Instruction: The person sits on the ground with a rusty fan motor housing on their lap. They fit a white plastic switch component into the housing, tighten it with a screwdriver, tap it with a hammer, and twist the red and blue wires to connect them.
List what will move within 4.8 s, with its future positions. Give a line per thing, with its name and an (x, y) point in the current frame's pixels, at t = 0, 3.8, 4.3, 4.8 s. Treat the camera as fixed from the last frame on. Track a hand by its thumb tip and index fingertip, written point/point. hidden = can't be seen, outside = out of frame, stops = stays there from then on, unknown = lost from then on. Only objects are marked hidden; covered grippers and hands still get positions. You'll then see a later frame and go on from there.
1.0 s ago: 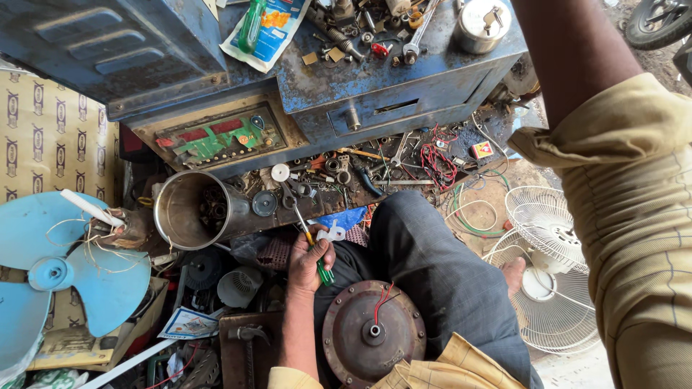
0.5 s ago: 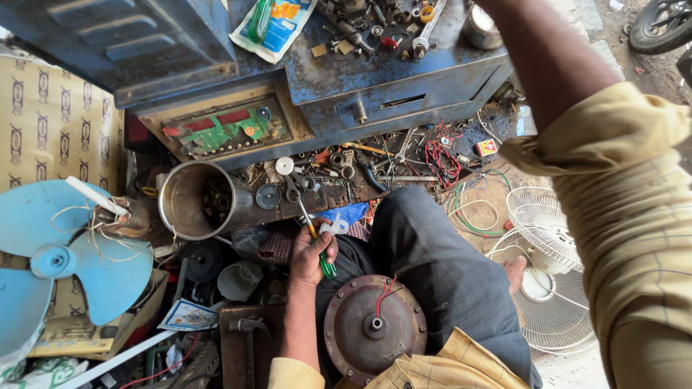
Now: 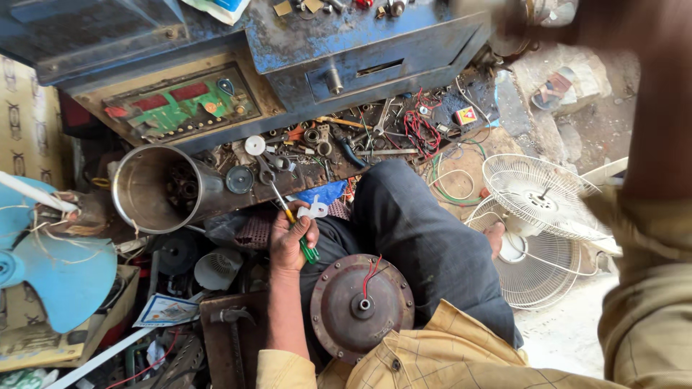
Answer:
green-handled screwdriver: (294, 223) (298, 214) (299, 212) (289, 278)
white plastic switch component: (314, 210) (317, 204) (316, 199) (314, 261)
left hand: (305, 220)/(304, 207) (309, 211)/(311, 200) (307, 208)/(311, 198) (308, 272)/(301, 255)

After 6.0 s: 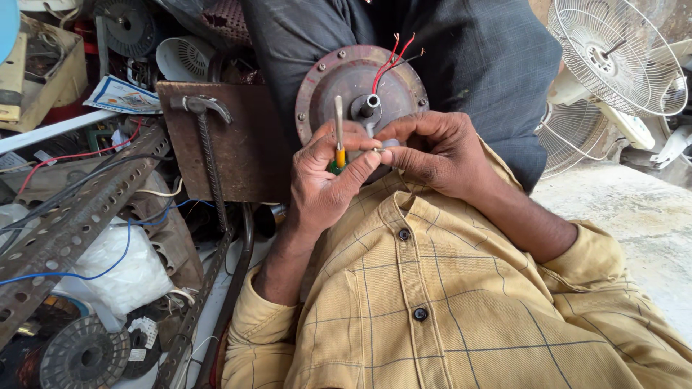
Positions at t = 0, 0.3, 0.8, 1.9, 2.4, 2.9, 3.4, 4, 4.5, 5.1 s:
green-handled screwdriver: (339, 153) (335, 155) (337, 141) (377, 114) (378, 118) (379, 122) (379, 128) (360, 151) (375, 156) (374, 152)
white plastic switch component: (387, 146) (375, 136) (401, 132) (415, 128) (414, 129) (411, 129) (411, 130) (402, 124) (391, 125) (389, 124)
small metal screw: (377, 150) (367, 138) hidden hidden hidden hidden hidden hidden hidden hidden
left hand: (372, 154)/(371, 145) (364, 144)/(360, 130) (356, 126)/(349, 119) (383, 112)/(374, 108) (376, 115)/(372, 112) (375, 119)/(375, 105) (377, 124)/(373, 105) (377, 140)/(374, 127) (388, 149)/(382, 139) (387, 147)/(380, 141)
right hand: (387, 154)/(382, 138) (388, 140)/(387, 132) (414, 139)/(417, 130) (431, 133)/(437, 124) (428, 133)/(433, 125) (426, 134)/(432, 124) (426, 134)/(430, 123) (419, 131)/(423, 119) (408, 135)/(412, 121) (411, 137)/(413, 123)

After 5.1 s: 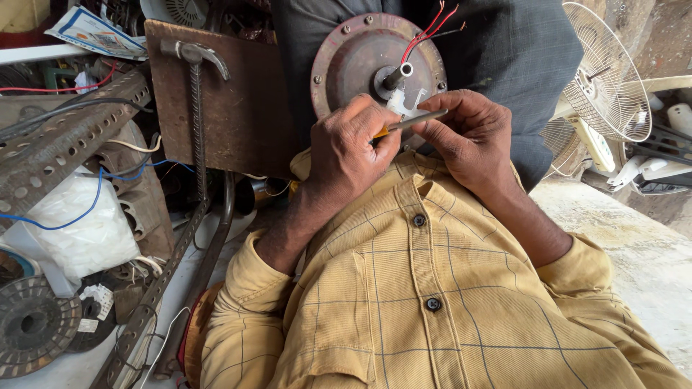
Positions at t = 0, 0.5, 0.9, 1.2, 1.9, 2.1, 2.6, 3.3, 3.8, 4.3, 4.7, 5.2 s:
green-handled screwdriver: (384, 132) (379, 131) (371, 120) (374, 93) (388, 74) (391, 75) (379, 46) (333, 49) (336, 122) stops
white plastic switch component: (402, 106) (402, 104) (395, 103) (397, 97) (406, 88) (414, 89) (405, 70) (399, 73) stops
left hand: (397, 129)/(392, 121) (400, 124)/(392, 117) (390, 114)/(381, 91) (381, 101)/(380, 77) (391, 92)/(392, 56) (393, 91)/(391, 57) (398, 77)/(389, 42) (345, 78)/(347, 43) (318, 152)/(310, 115) (326, 149)/(318, 122) stops
right hand: (420, 123)/(425, 108) (423, 121)/(425, 107) (410, 120)/(414, 108) (399, 121)/(412, 101) (407, 105)/(417, 87) (406, 104)/(419, 80) (395, 94)/(410, 55) (395, 88)/(408, 60) stops

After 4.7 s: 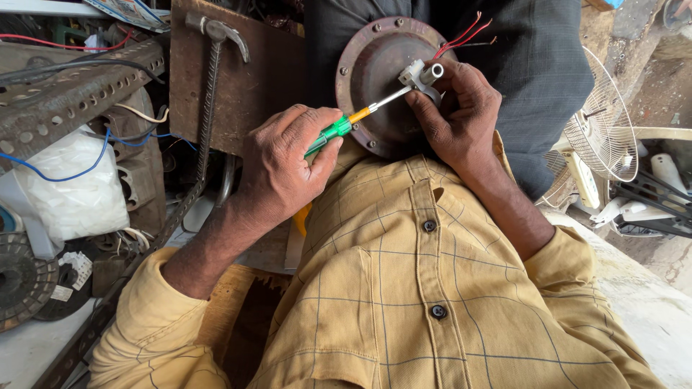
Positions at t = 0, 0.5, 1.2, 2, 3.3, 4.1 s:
left hand: (338, 139)/(336, 111) (339, 139)/(337, 111) (341, 145)/(346, 117) (348, 145)/(346, 120) (353, 143)/(357, 123) (349, 146)/(353, 123)

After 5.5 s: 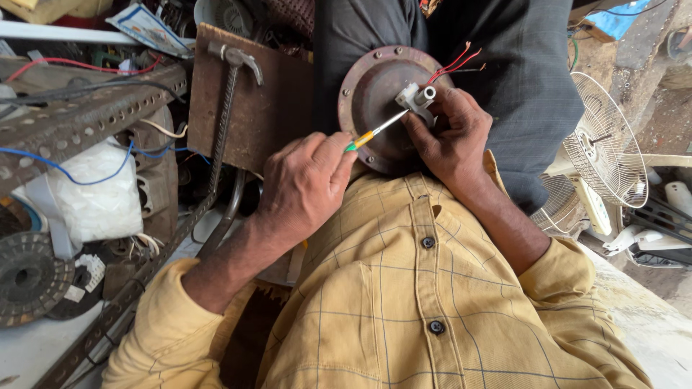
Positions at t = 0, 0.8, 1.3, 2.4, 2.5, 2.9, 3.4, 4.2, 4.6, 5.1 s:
left hand: (354, 158)/(350, 135) (351, 155)/(344, 123) (337, 142)/(339, 120) (348, 149)/(348, 123) (349, 152)/(342, 116) (353, 147)/(342, 109) (351, 146)/(346, 109) (351, 155)/(354, 134) (346, 145)/(340, 114) (345, 148)/(338, 117)

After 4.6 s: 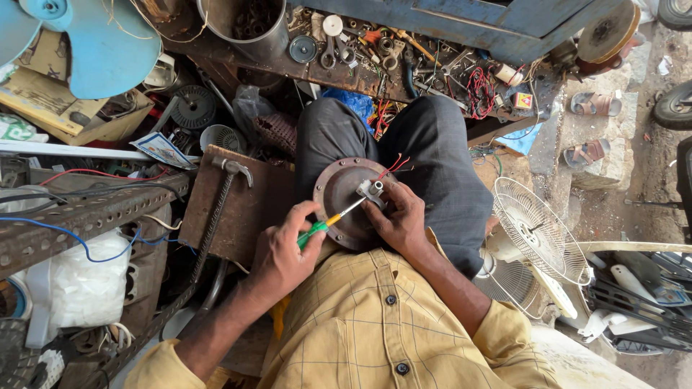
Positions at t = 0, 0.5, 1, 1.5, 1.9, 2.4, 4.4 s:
left hand: (320, 230)/(314, 205) (319, 232)/(313, 207) (318, 228)/(308, 201) (316, 218)/(318, 208) (322, 224)/(320, 208) (325, 229)/(327, 225) (322, 222)/(319, 204)
right hand: (366, 203)/(374, 182) (367, 203)/(374, 182) (368, 203)/(376, 183) (369, 202)/(376, 182) (369, 202)/(376, 182) (370, 202)/(377, 181) outside

